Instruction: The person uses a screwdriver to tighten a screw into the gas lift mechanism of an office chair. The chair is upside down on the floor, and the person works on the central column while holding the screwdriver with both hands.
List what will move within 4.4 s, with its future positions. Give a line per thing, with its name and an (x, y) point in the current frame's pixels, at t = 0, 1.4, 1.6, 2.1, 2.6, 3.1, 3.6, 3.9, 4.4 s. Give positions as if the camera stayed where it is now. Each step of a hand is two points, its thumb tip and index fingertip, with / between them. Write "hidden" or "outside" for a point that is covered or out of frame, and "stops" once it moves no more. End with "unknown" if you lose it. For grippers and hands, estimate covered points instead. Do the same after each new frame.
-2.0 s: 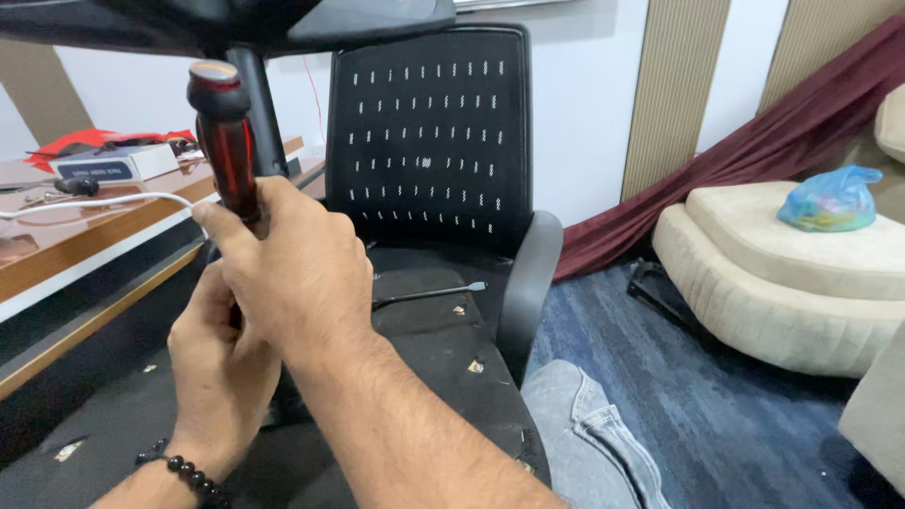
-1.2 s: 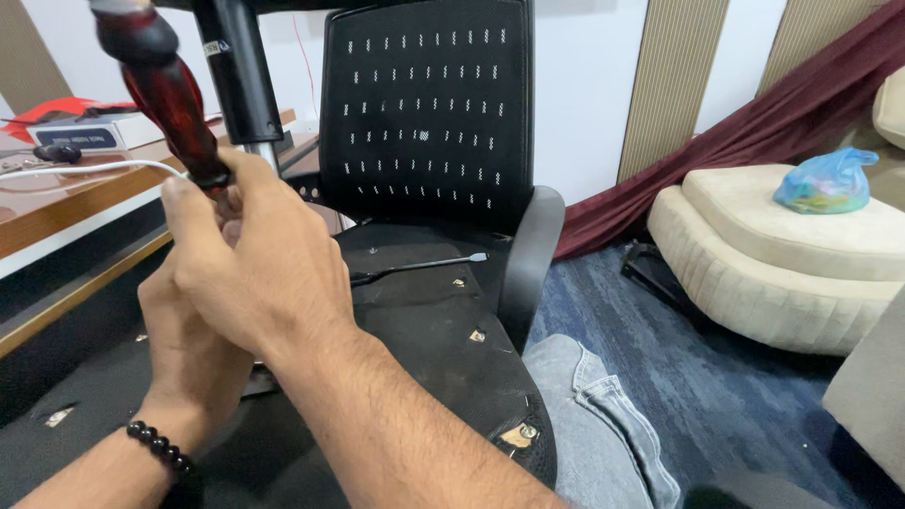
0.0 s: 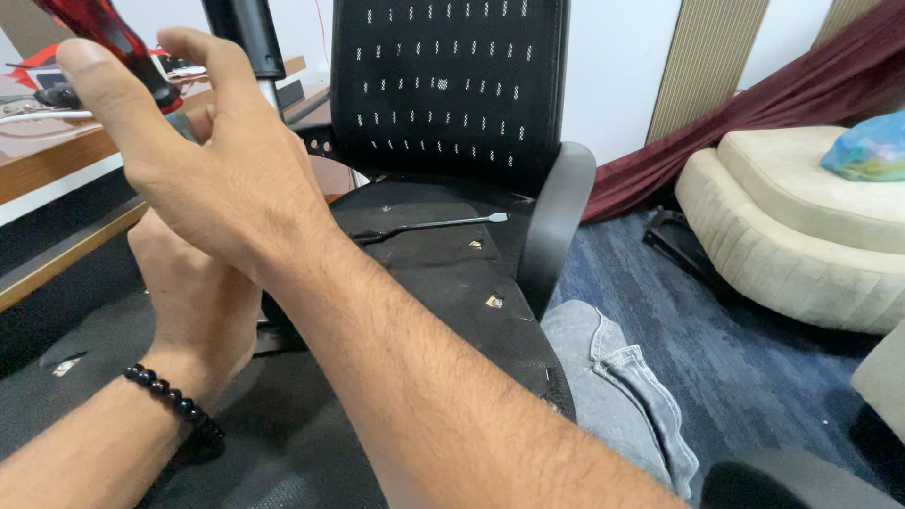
red and black screwdriver: (156, 88) (165, 120) (166, 121) (131, 143) (109, 93) (144, 82) (208, 56) (123, 60) (140, 57)
left hand: (269, 187)/(266, 203) (290, 237)/(269, 210) (306, 248)/(278, 215) (294, 245)/(260, 207) (300, 248)/(270, 234) (278, 215)/(258, 242) (271, 205)/(248, 199) (244, 209)/(250, 253) (252, 177)/(226, 165)
right hand: (90, 84)/(174, 52) (132, 147)/(168, 132) (128, 148)/(171, 131) (88, 160)/(163, 146) (78, 115)/(117, 109) (80, 92)/(133, 79) (145, 72)/(235, 81) (67, 71)/(121, 2) (70, 80)/(161, 59)

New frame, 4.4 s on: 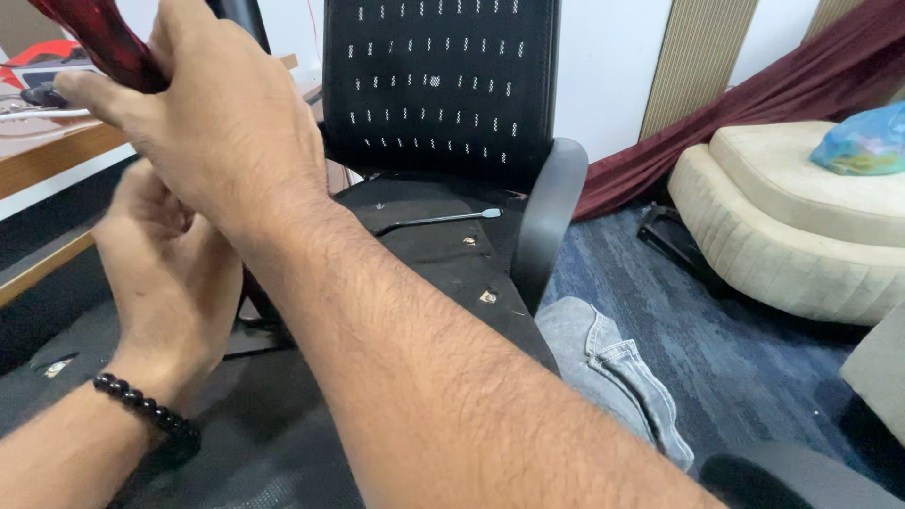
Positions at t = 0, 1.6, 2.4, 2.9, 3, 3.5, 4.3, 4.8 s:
red and black screwdriver: (139, 68) hidden (158, 6) (144, 15) outside outside outside outside
left hand: (249, 184)/(224, 172) (245, 81)/(252, 145) (257, 112)/(247, 147) (252, 126)/(241, 148) (247, 120)/(240, 153) (256, 119)/(250, 153) (261, 106)/(260, 148) (265, 114)/(252, 159)
right hand: (70, 90)/(159, 69) outside (103, 7)/(136, 18) (87, 16)/outside (91, 16)/(111, 9) (93, 37)/(113, 40) (86, 28)/(148, 21) (77, 29)/(132, 15)

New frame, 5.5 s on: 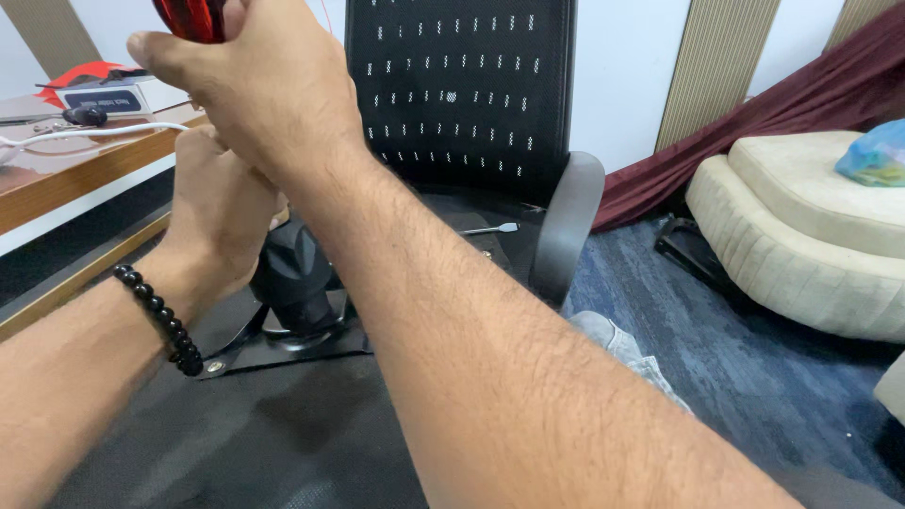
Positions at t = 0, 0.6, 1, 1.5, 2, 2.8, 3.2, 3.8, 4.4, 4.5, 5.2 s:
red and black screwdriver: (198, 28) (168, 50) (140, 42) (132, 52) (137, 54) (149, 43) (179, 50) (176, 51) (151, 28) (146, 37) (151, 45)
left hand: (290, 140)/(286, 172) (302, 166)/(279, 135) (303, 156)/(290, 140) (291, 144)/(285, 142) (287, 142)/(271, 123) (308, 147)/(293, 147) (294, 152)/(291, 166) (303, 147)/(296, 147) (295, 152)/(286, 160) (291, 146)/(287, 170) (286, 136)/(283, 164)
right hand: (127, 53)/(178, 45) (119, 77)/(187, 44) (103, 71)/(151, 42) (93, 75)/(131, 25) (107, 70)/(144, 26) (112, 67)/(174, 38) (149, 89)/(160, 86) (144, 78)/(154, 57) (109, 63)/(143, 46) (96, 63)/(146, 40) (126, 91)/(152, 61)

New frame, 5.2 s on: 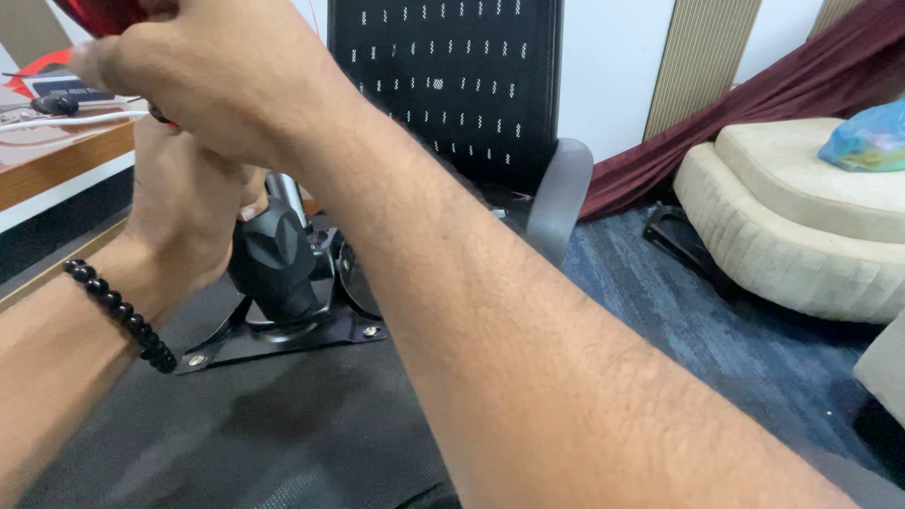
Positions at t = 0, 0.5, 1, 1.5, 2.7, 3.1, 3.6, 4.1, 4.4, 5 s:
red and black screwdriver: (110, 20) (101, 0) (105, 22) (163, 35) (182, 110) outside (12, 138) hidden hidden hidden
left hand: (260, 118)/(258, 147) (271, 117)/(266, 136) (279, 125)/(270, 133) (280, 121)/(274, 136) (277, 129)/(272, 169) (308, 176)/(284, 152) (262, 131)/(257, 134) (275, 137)/(273, 172) (277, 155)/(268, 192) (297, 183)/(276, 191)
right hand: (85, 69)/(114, 39) (76, 40)/(99, 34) (56, 53)/outside (96, 55)/(168, 22) unknown

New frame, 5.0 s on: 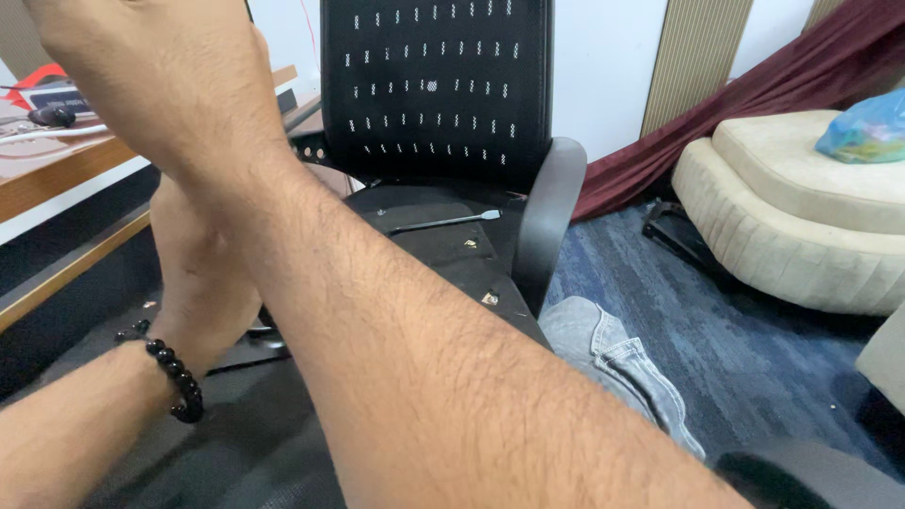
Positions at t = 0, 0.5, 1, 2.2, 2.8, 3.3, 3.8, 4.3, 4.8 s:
red and black screwdriver: hidden outside hidden outside (119, 0) (3, 8) outside (2, 5) (167, 146)
left hand: (289, 192)/(268, 200) (271, 175)/(247, 176) (258, 196)/(253, 211) (245, 185)/(260, 204) (258, 171)/(258, 229) (252, 176)/(287, 207) (236, 158)/(258, 188) (263, 207)/(263, 232) (240, 165)/(270, 207)
right hand: (69, 14)/(71, 3) outside (47, 48)/(71, 35) outside/(176, 13) outside/(128, 10) outside outside outside outside

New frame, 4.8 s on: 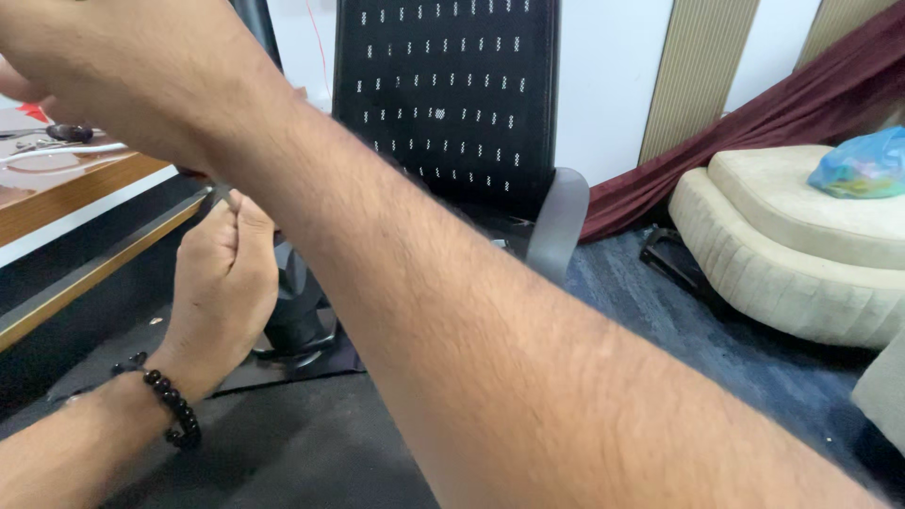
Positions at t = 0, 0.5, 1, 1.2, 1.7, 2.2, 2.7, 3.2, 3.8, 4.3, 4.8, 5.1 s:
red and black screwdriver: (201, 175) outside (221, 102) (130, 78) (197, 73) (161, 28) (177, 22) (164, 11) (183, 31) (166, 69) (148, 44) (150, 77)
left hand: (267, 195)/(291, 234) (302, 246)/(289, 253) (277, 222)/(288, 245) (275, 235)/(277, 263) (282, 207)/(283, 236) (289, 215)/(285, 244) (275, 197)/(276, 228) (310, 197)/(297, 198) (315, 188)/(310, 187) (305, 208)/(292, 200) (310, 230)/(300, 220) (306, 202)/(285, 182)
right hand: outside/(3, 19) (56, 36)/outside (140, 88)/(219, 82) (63, 104)/(137, 54) (112, 80)/(176, 77) (86, 36)/(63, 15) (108, 19)/(91, 10) (100, 5)/outside (128, 17)/(190, 39) (88, 56)/(169, 80) (74, 38)/(136, 85) (80, 74)/(144, 98)

